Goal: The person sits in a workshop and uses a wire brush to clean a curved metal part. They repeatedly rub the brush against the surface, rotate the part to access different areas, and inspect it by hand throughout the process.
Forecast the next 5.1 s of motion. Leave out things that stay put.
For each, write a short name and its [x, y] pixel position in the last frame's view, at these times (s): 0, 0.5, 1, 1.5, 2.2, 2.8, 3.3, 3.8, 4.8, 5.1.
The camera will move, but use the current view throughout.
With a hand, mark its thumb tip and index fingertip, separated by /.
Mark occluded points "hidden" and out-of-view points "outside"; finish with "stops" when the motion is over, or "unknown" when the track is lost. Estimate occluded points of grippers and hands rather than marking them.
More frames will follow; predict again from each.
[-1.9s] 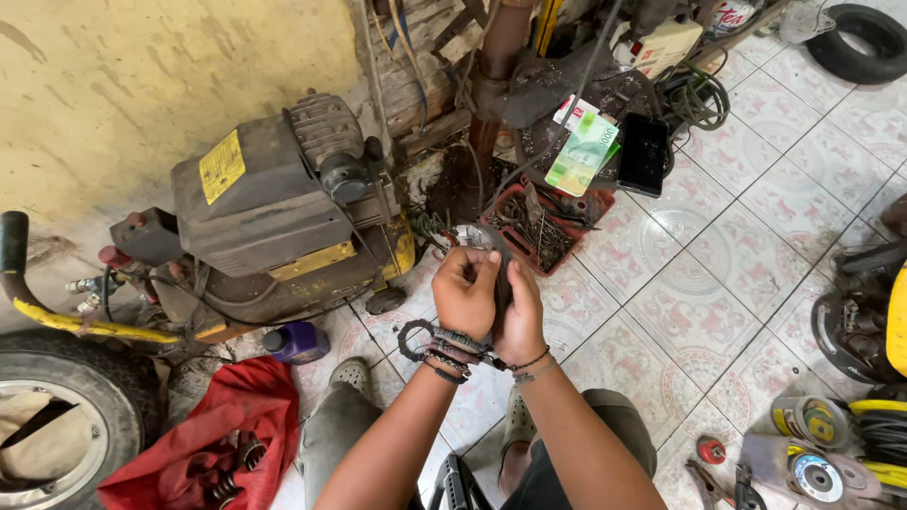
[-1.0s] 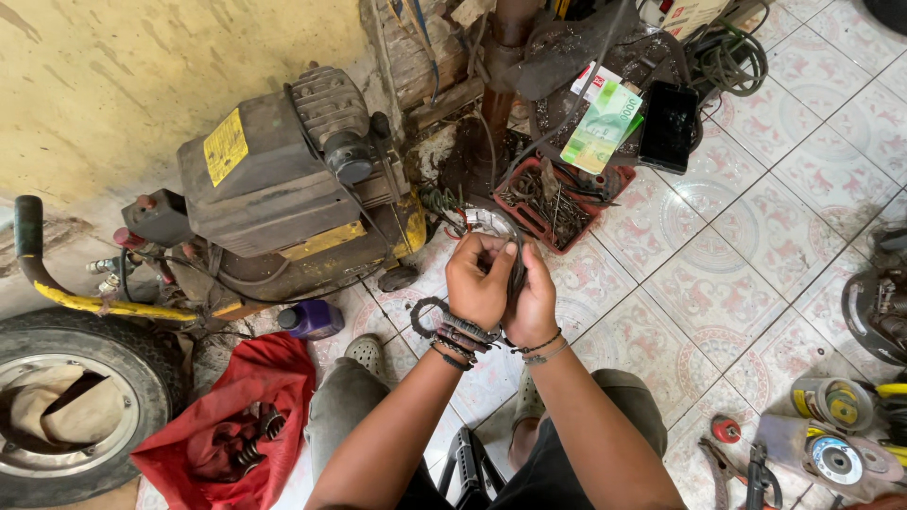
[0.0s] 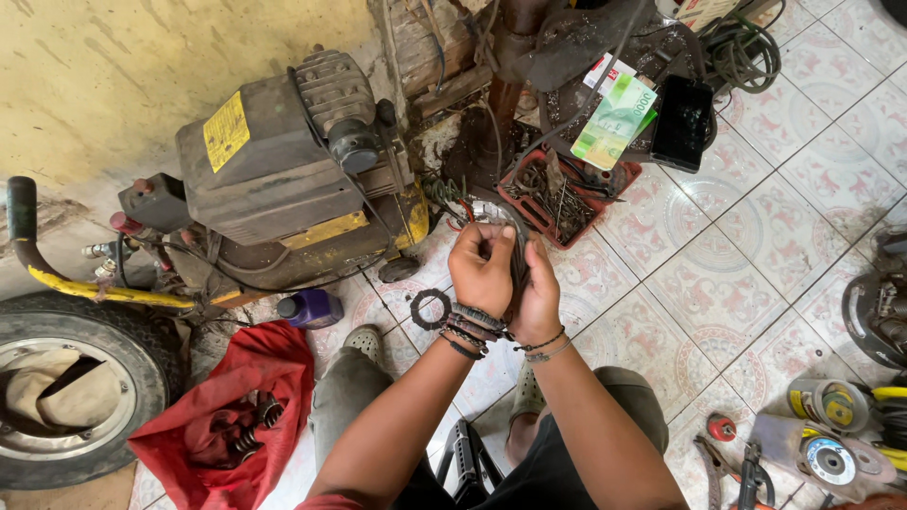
curved metal brake shoe: [519, 244] [513, 241] [521, 247] [518, 239] [515, 243] [521, 233] [526, 232] [519, 239] [531, 228] [529, 229]
left hand: [510, 240]/[509, 247] [505, 237]/[503, 243] [512, 241]/[510, 246] [512, 243]/[509, 249] [503, 235]/[502, 242] [515, 243]/[512, 249] [518, 245]/[516, 250] [509, 236]/[509, 242] [529, 249]/[525, 255] [528, 248]/[524, 255]
right hand: [525, 254]/[511, 240] [526, 254]/[512, 239] [528, 254]/[514, 235] [527, 255]/[515, 237] [523, 258]/[509, 237] [529, 262]/[518, 240] [534, 261]/[523, 239] [527, 263]/[514, 240] [539, 258]/[531, 242] [537, 261]/[530, 240]

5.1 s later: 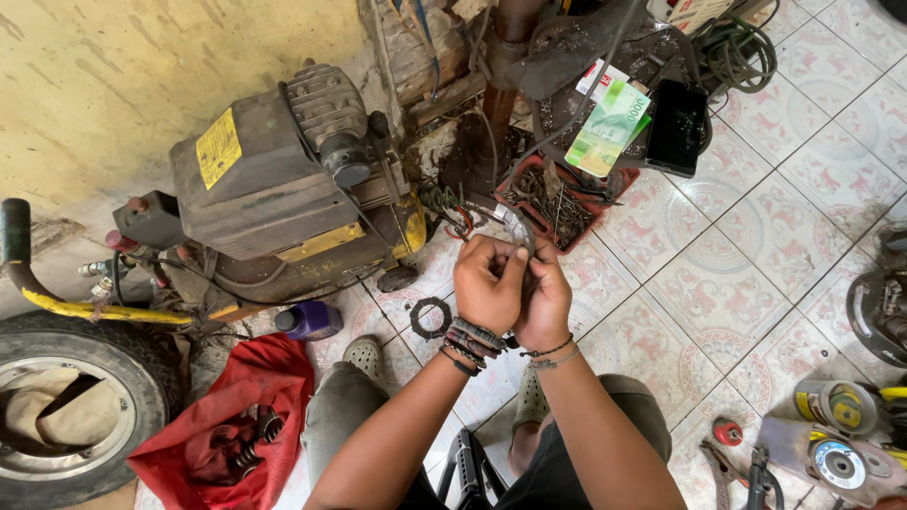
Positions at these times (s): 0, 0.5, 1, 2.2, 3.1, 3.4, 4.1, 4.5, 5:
left hand: [523, 259]/[519, 265] [526, 263]/[521, 268] [517, 251]/[512, 258] [518, 252]/[513, 259] [517, 251]/[512, 258] [520, 251]/[512, 256] [521, 254]/[513, 259] [520, 251]/[514, 257] [503, 246]/[503, 252]

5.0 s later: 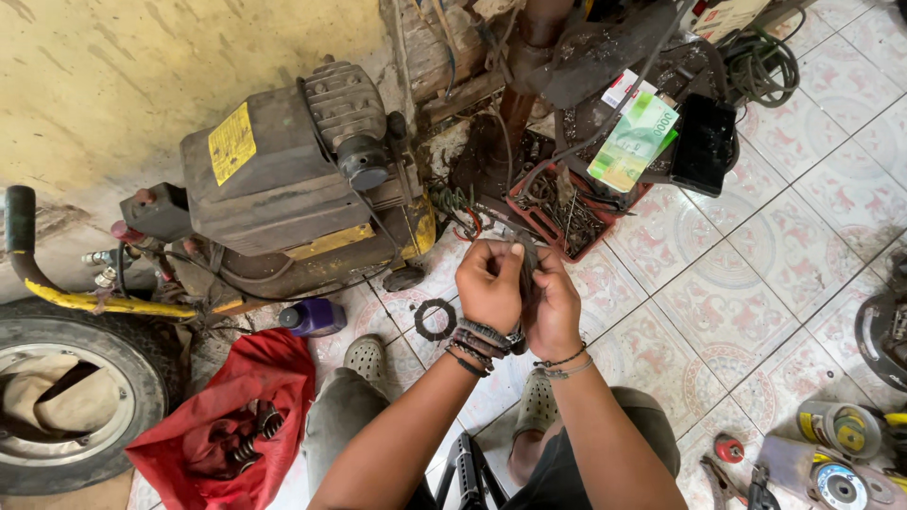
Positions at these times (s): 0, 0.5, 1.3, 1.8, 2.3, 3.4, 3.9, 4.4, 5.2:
curved metal brake shoe: [529, 264] [530, 263] [534, 257] [528, 262] [532, 262] [528, 264] [492, 250] [417, 268] [386, 286]
left hand: [518, 258]/[518, 264] [522, 264]/[519, 270] [531, 270]/[526, 278] [516, 257]/[515, 264] [525, 267]/[522, 273] [518, 264]/[516, 270] [496, 272]/[491, 279] [399, 279]/[403, 289] [384, 310]/[385, 320]
right hand: [537, 282]/[526, 261] [537, 286]/[525, 260] [541, 284]/[530, 259] [536, 286]/[524, 260] [537, 284]/[524, 261] [535, 284]/[523, 259] [511, 278]/[496, 260] [441, 283]/[422, 266] [419, 307]/[400, 292]

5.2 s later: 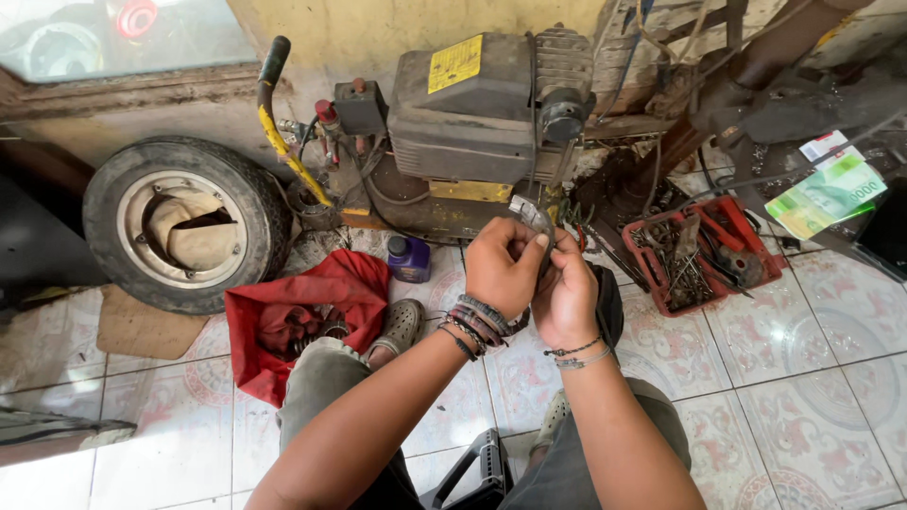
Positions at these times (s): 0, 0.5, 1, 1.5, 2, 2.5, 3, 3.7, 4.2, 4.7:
curved metal brake shoe: [541, 227] [562, 236] [583, 236] [580, 244] [577, 239] [581, 235] [578, 235] [574, 239] [575, 240] [572, 247]
left hand: [539, 242]/[535, 251] [554, 241]/[547, 249] [576, 247]/[570, 253] [570, 234]/[565, 241] [566, 230]/[561, 237] [573, 243]/[569, 250] [568, 240]/[565, 248] [562, 232]/[560, 241] [566, 239]/[563, 247] [553, 225]/[550, 233]
right hand: [555, 262]/[543, 243] [568, 268]/[557, 247] [586, 266]/[576, 244] [582, 269]/[574, 247] [581, 267]/[571, 247] [583, 268]/[573, 245] [579, 266]/[571, 246] [579, 266]/[569, 245] [577, 268]/[569, 248] [588, 258]/[574, 235]

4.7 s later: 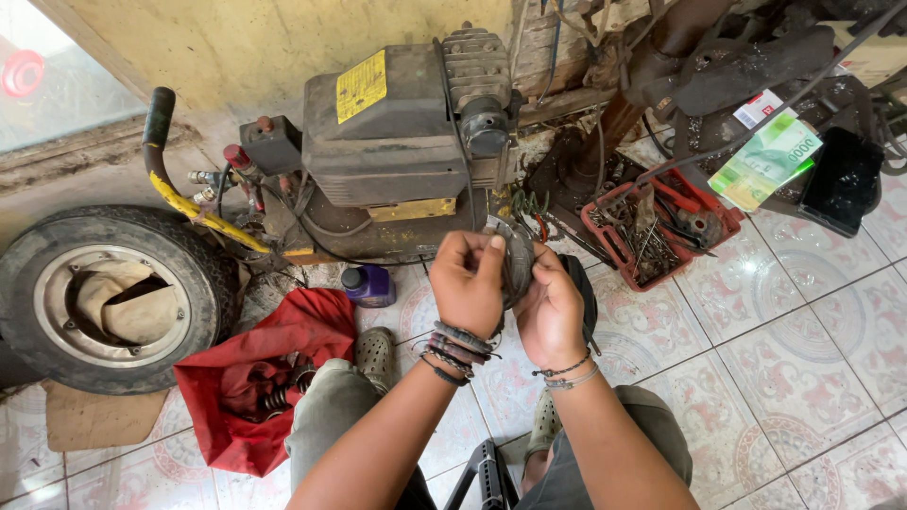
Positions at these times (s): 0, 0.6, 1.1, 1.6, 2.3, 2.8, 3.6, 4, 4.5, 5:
curved metal brake shoe: [520, 265] [524, 297] [516, 326] [518, 324] [509, 245] [519, 274] [492, 249] [485, 258] [488, 267] [491, 270]
thin dark wire brush strip: [506, 269] [489, 280] [493, 287] [506, 280] [556, 255] [571, 251] [512, 275] [489, 283] [504, 270] [502, 273]
left hand: [494, 248]/[493, 257] [489, 245]/[491, 252] [498, 256]/[500, 261] [501, 253]/[503, 261] [480, 263]/[483, 261] [509, 258]/[531, 291] [454, 231]/[480, 265] [461, 236]/[484, 264] [463, 231]/[511, 282] [471, 239]/[515, 284]
right hand: [538, 275]/[520, 251] [551, 256]/[510, 252] [513, 272]/[510, 256] [519, 270]/[513, 269] [571, 246]/[568, 247] [589, 247]/[582, 250] [519, 285]/[507, 279] [505, 284]/[496, 273] [508, 280]/[512, 257] [506, 278]/[504, 270]

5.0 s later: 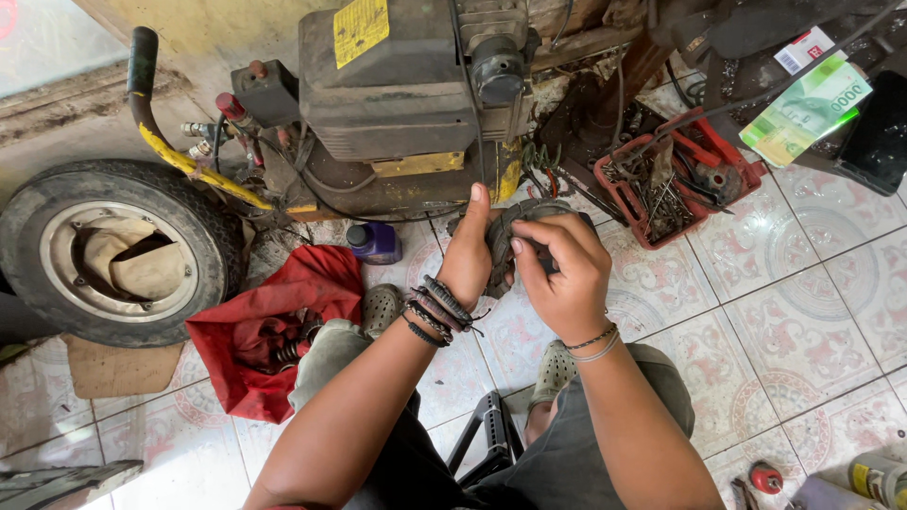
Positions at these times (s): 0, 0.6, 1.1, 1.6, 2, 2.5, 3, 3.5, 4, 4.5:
right hand: [520, 241]/[517, 232] [517, 244]/[508, 241] [516, 241]/[510, 237] [520, 238]/[517, 235] [517, 239]/[513, 236] [514, 241]/[510, 242] [517, 238]/[512, 242] [519, 236]/[514, 239] [506, 249]/[500, 253] [532, 230]/[526, 226]

